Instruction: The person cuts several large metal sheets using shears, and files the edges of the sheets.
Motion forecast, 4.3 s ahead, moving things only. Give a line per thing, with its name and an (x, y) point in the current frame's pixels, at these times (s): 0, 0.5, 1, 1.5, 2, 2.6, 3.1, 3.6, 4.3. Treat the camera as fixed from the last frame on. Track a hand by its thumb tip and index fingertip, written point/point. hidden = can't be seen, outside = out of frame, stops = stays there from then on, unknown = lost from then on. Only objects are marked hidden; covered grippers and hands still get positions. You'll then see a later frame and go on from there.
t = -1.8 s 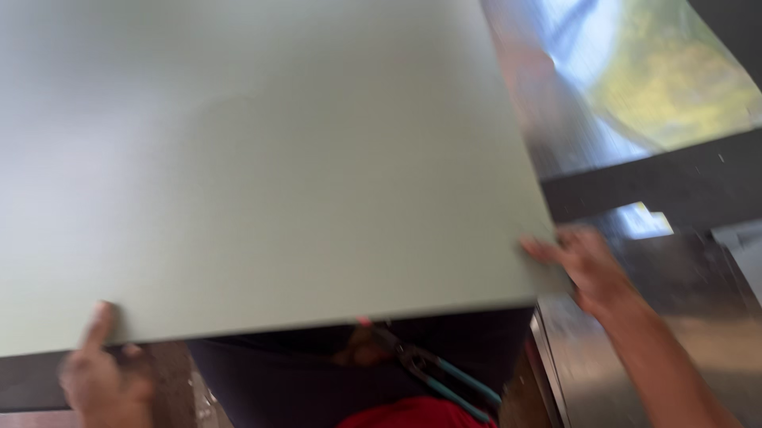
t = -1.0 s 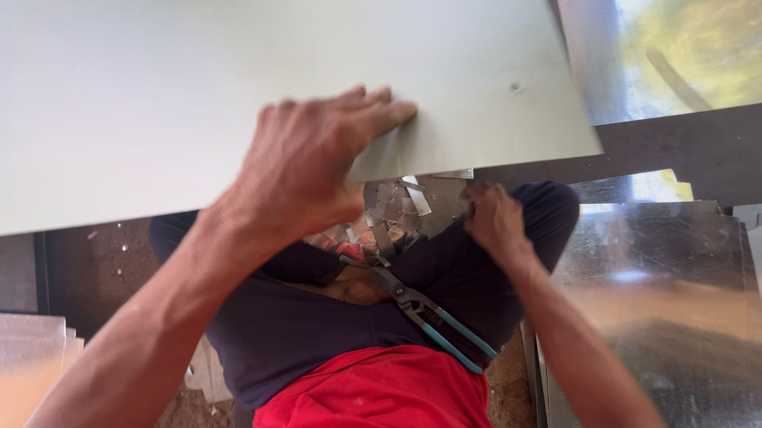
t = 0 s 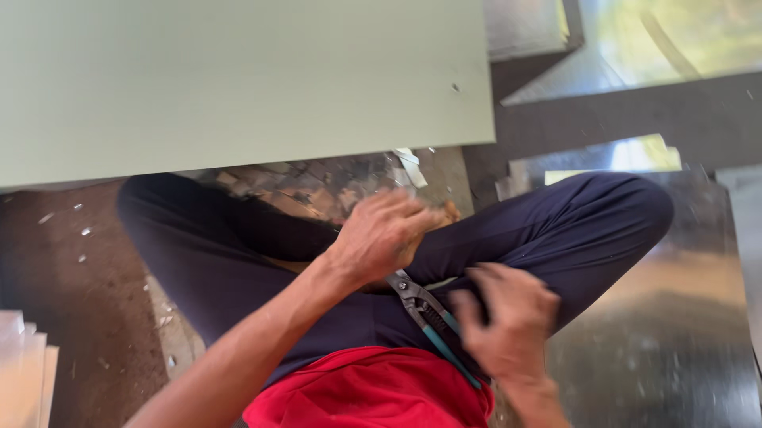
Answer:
large pale green metal sheet: (244, 81) (244, 81) (244, 81) (244, 81) (244, 81) (223, 62) (213, 48) (277, 64) (252, 67)
metal shears with teal handles: (423, 309) (406, 304) (401, 291) stops
small dark notched metal scribing gauge: hidden hidden hidden (475, 179) (507, 121) (444, 119) (481, 172) (515, 221) hidden
left hand: (409, 224)/(438, 208) (468, 182)/(467, 183) (450, 185)/(455, 181) (372, 227)/(390, 185) (381, 222)/(389, 171) (338, 189)/(380, 136) (336, 189)/(383, 128) (382, 187)/(430, 127) (364, 183)/(417, 119)
right hand: (465, 295)/(480, 274) (427, 346)/(423, 331) (467, 275)/(466, 263) (492, 194)/(484, 178) (503, 130)/(509, 116) (460, 137)/(457, 126) (440, 196)/(430, 196) (508, 232)/(518, 218) (436, 166)/(441, 163)

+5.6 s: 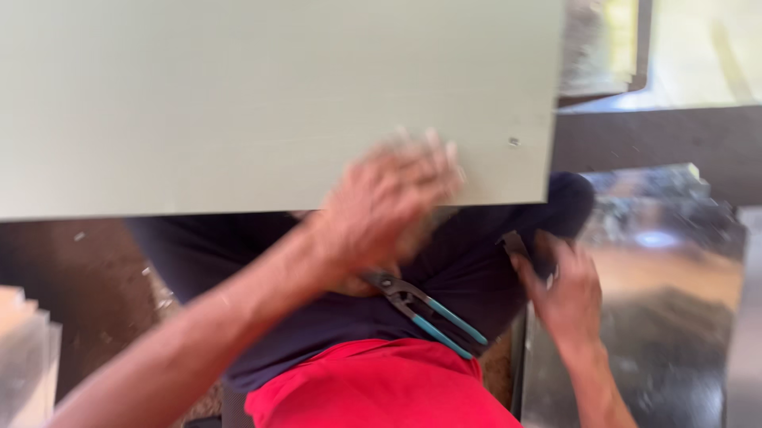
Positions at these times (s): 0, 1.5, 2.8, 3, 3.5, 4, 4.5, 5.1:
large pale green metal sheet: (274, 105) (190, 231) (291, 155) (289, 156) (268, 159) (253, 152) (240, 140) (323, 120)
metal shears with teal handles: (419, 306) (375, 269) (432, 270) (427, 273) (418, 256) (454, 239) (513, 304) (490, 277)
left hand: (426, 241)/(460, 193) (218, 320)/(222, 278) (394, 205)/(399, 203) (391, 216)/(398, 215) (379, 226)/(385, 227) (381, 252)/(379, 230) (436, 186)/(441, 159) (458, 196)/(461, 190)
right hand: (510, 268)/(524, 256) (416, 307)/(407, 295) (412, 334)/(399, 314) (403, 331)/(390, 310) (396, 310)/(387, 299) (443, 289)/(442, 279) (475, 352)/(472, 335) (455, 334)/(437, 293)

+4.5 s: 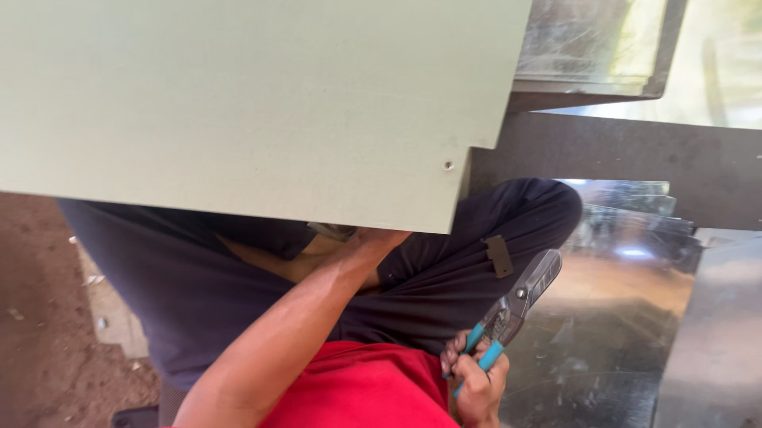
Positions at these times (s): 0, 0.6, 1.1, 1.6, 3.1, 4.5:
large pale green metal sheet: (256, 105) (360, 100) (428, 115) (418, 122) (212, 190) (321, 145)
metal shears with teal handles: (505, 319) (496, 289) (518, 268) (517, 270) (376, 299) (441, 296)
left hand: (455, 191)/(464, 165) (483, 205)/(483, 199) (541, 217)/(536, 212) (556, 216)/(550, 214) (267, 327)/(256, 265) (439, 224)/(445, 218)
right hand: (461, 361)/(461, 344) (457, 343)/(440, 299) (473, 318)/(464, 302) (464, 323)/(462, 309) (413, 343)/(408, 332) (422, 358)/(410, 334)

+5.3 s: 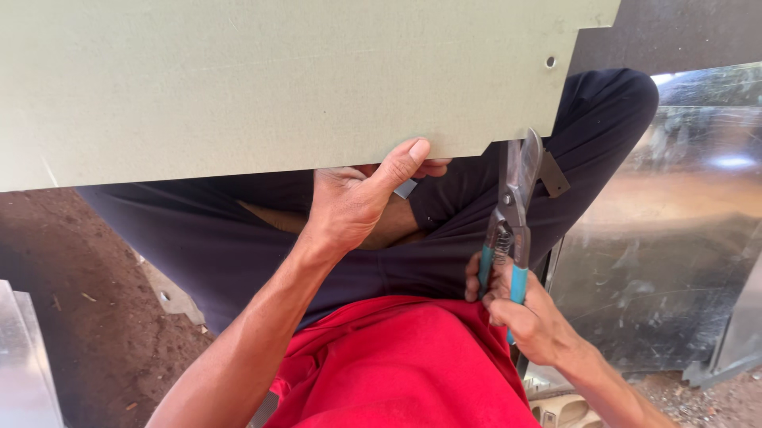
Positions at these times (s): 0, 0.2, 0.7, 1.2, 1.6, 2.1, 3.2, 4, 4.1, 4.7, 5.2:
large pale green metal sheet: (280, 83) (277, 89) (279, 94) (319, 68) (347, 71) (341, 71) (318, 83) (301, 51) (302, 52) (297, 33) (311, 12)
metal shears with teal handles: (511, 226) (492, 240) (504, 228) (522, 215) (513, 202) (565, 205) (486, 206) (529, 246) (525, 250) (529, 247) (549, 223)
left hand: (421, 151)/(428, 144) (418, 153)/(433, 149) (408, 152)/(420, 147) (470, 132)/(474, 122) (528, 125)/(527, 114) (501, 123)/(506, 116) (502, 134)/(496, 120) (526, 134)/(525, 125) (520, 121)/(531, 125) (536, 145)/(522, 117) (193, 151)/(224, 109)
right hand: (496, 306)/(473, 275) (500, 309)/(477, 282) (525, 289)/(514, 277) (499, 281)/(476, 245) (477, 283)/(467, 262) (588, 281)/(566, 254) (453, 288)/(445, 264) (514, 303)/(510, 295) (513, 302)/(509, 294) (509, 309)/(507, 303) (536, 297)/(521, 286)

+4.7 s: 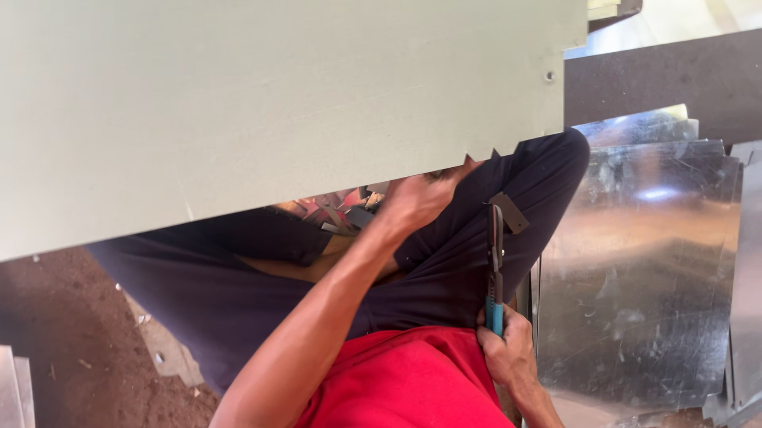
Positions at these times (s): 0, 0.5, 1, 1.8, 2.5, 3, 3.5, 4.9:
large pale green metal sheet: (268, 101) (274, 86) (281, 94) (268, 123) (284, 119) (250, 131) (252, 133) (110, 242)
metal shears with teal handles: (495, 271) (502, 245) (476, 292) (470, 209) (452, 221) (506, 191) (486, 247) (366, 229)
left hand: (479, 178)/(466, 155) (175, 200)/(204, 165) (213, 175)/(221, 179) (335, 174)/(358, 176) (438, 152)/(437, 142) (426, 116)/(428, 125) (450, 130)/(441, 122) (186, 263)/(218, 246)
right hand: (484, 333)/(483, 328) (499, 315)/(485, 306) (473, 323)/(462, 312) (511, 263)/(499, 251) (426, 311)/(417, 288) (520, 234)/(533, 223) (483, 318)/(468, 301) (417, 273)/(393, 259)

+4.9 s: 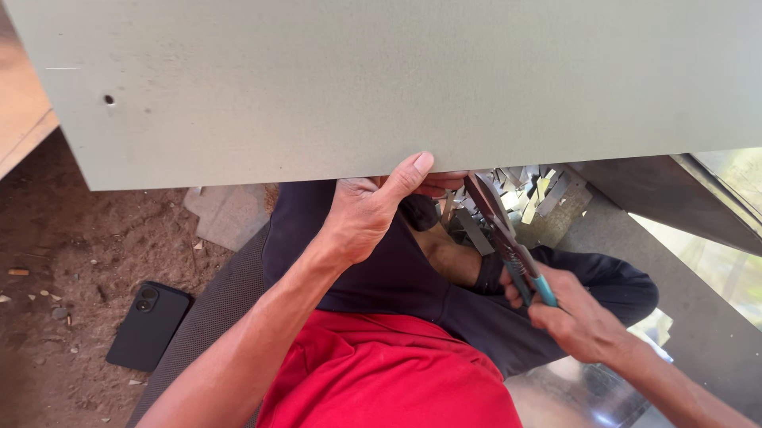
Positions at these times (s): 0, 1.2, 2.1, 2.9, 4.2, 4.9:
large pale green metal sheet: (387, 86) (400, 101) (418, 96) (425, 61) outside (457, 42)
metal shears with teal handles: (512, 247) (536, 283) (597, 273) (515, 357) outside outside
small dark notched metal scribing gauge: (594, 313) (594, 313) (594, 313) (594, 313) (582, 281) (592, 214)
left hand: (428, 161)/(450, 169) (526, 201)/(524, 195) (535, 181)/(527, 178) (563, 255)/(551, 210) (376, 179)/(372, 176) (505, 219)/(502, 211)
right hand: (535, 317)/(507, 286) (487, 345)/(470, 312) (558, 310)/(574, 305) (507, 374)/(526, 376) (628, 251)/(625, 249) (610, 237)/(624, 225)

